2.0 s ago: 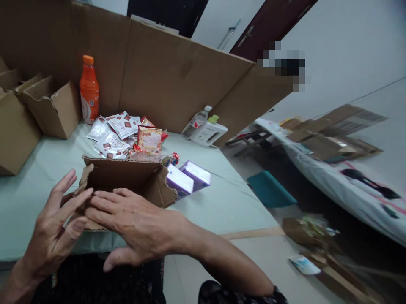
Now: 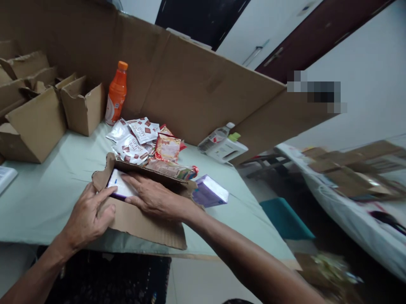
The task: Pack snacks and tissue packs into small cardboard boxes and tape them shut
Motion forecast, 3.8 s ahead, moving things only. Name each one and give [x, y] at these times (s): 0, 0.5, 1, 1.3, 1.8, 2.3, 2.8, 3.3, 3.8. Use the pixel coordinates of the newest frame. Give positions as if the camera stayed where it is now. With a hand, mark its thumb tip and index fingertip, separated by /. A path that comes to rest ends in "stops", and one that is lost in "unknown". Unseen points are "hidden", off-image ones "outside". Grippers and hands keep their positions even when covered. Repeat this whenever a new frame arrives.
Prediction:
small cardboard box: [143, 205] [143, 198] [139, 203] [141, 204] [143, 197] [146, 195] [149, 192] [146, 186] [141, 186]
purple tissue pack: [122, 185] [131, 183] [131, 183] [131, 183] [131, 183] [131, 183] [131, 183] [131, 183] hidden
purple tissue pack: [211, 192] [202, 189] [228, 195] [175, 192] [160, 186] [160, 186] [160, 186] [160, 186] hidden
left hand: [110, 204]/[116, 187] [111, 198]/[114, 184] [112, 199]/[113, 185] [112, 202]/[113, 186] [111, 200]/[113, 184] [116, 209]/[124, 187] [112, 215]/[124, 182] [115, 187]/[115, 159] [115, 184]/[123, 175]
right hand: [123, 200]/[118, 182] [207, 188]/[208, 176] [205, 213]/[212, 172] [181, 199]/[179, 181] [160, 213]/[162, 211] [160, 180]/[155, 166] [181, 181]/[167, 175] [177, 169]/[169, 157] [159, 215]/[150, 183]

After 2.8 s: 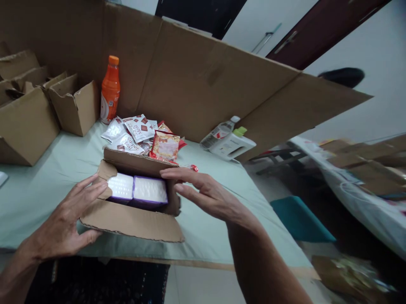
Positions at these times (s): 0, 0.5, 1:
small cardboard box: [136, 197] [133, 189] [131, 189]
left hand: [98, 221]/[108, 186] [100, 191]/[99, 162] [101, 187]/[112, 177]
right hand: [171, 184]/[157, 177] [167, 171]/[159, 157] [151, 220]/[142, 185]

